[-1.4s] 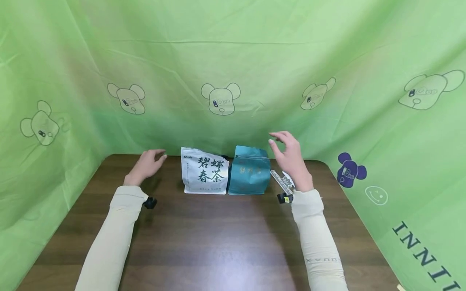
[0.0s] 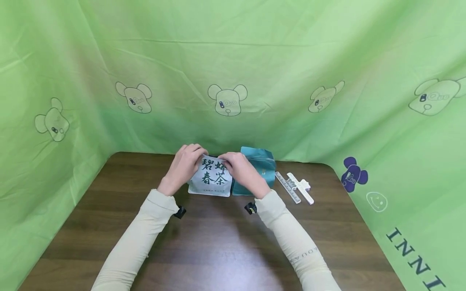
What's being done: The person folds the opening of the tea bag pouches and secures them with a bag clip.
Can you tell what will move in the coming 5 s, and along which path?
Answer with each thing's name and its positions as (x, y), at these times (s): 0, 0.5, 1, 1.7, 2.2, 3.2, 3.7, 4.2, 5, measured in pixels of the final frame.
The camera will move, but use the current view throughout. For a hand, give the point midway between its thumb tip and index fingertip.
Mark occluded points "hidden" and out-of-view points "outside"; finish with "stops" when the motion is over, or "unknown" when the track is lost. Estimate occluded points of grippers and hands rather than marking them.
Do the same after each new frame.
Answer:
white tea pouch with green characters: (210, 175) (207, 186) stops
left hand: (218, 155) (217, 164) (222, 169) (236, 173) (235, 173) (231, 175) (222, 173) (231, 177) (222, 175)
right hand: (232, 161) (231, 170) (236, 176) stops

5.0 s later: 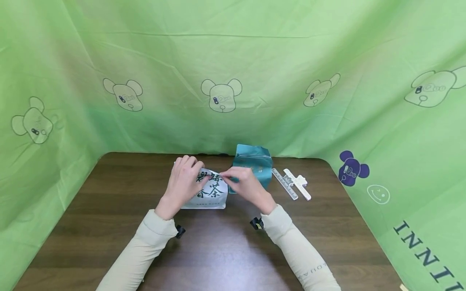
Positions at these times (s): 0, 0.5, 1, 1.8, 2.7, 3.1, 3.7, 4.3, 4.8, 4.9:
right hand: (233, 177) (232, 180) (229, 182) (221, 174) (221, 175) (219, 174) (220, 173) (223, 173) stops

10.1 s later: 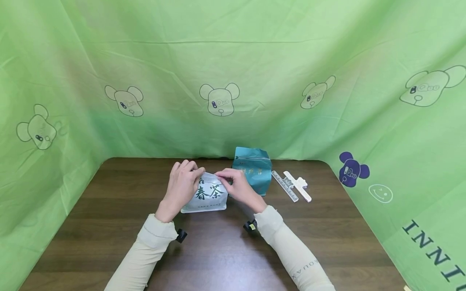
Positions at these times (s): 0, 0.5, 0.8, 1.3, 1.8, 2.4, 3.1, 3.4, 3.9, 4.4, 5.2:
clear plastic bag clip: (286, 185) (286, 185) (286, 185) (286, 185) (286, 185) (286, 185) (287, 186) (286, 185) (286, 186) (289, 189) (283, 203)
right hand: (228, 177) (231, 179) (232, 179) (233, 179) (234, 180) (272, 170) (298, 177) (297, 185) (297, 182) (299, 185) (292, 203)

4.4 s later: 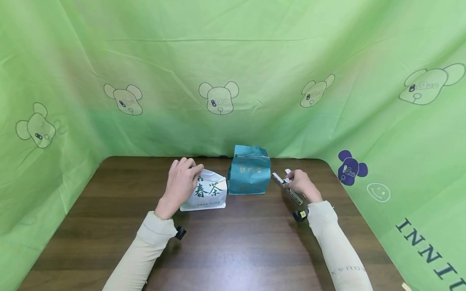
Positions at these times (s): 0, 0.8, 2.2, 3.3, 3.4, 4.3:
clear plastic bag clip: (288, 188) (281, 201) (234, 177) (219, 175) (218, 175) (212, 171)
right hand: (298, 184) (291, 201) (248, 177) (233, 174) (233, 174) (227, 171)

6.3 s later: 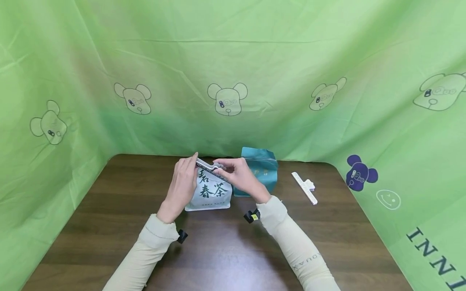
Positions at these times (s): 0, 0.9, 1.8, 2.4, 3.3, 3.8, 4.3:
white tea pouch with green characters: (207, 188) (206, 187) (206, 188) (205, 183) (207, 176) stops
clear plastic bag clip: (213, 170) (213, 170) (210, 171) (207, 165) (208, 160) stops
left hand: (210, 161) (212, 160) (214, 166) (214, 160) (214, 156) (216, 154) (244, 151)
right hand: (225, 168) (225, 166) (220, 171) (220, 165) (220, 160) (222, 154) (263, 144)

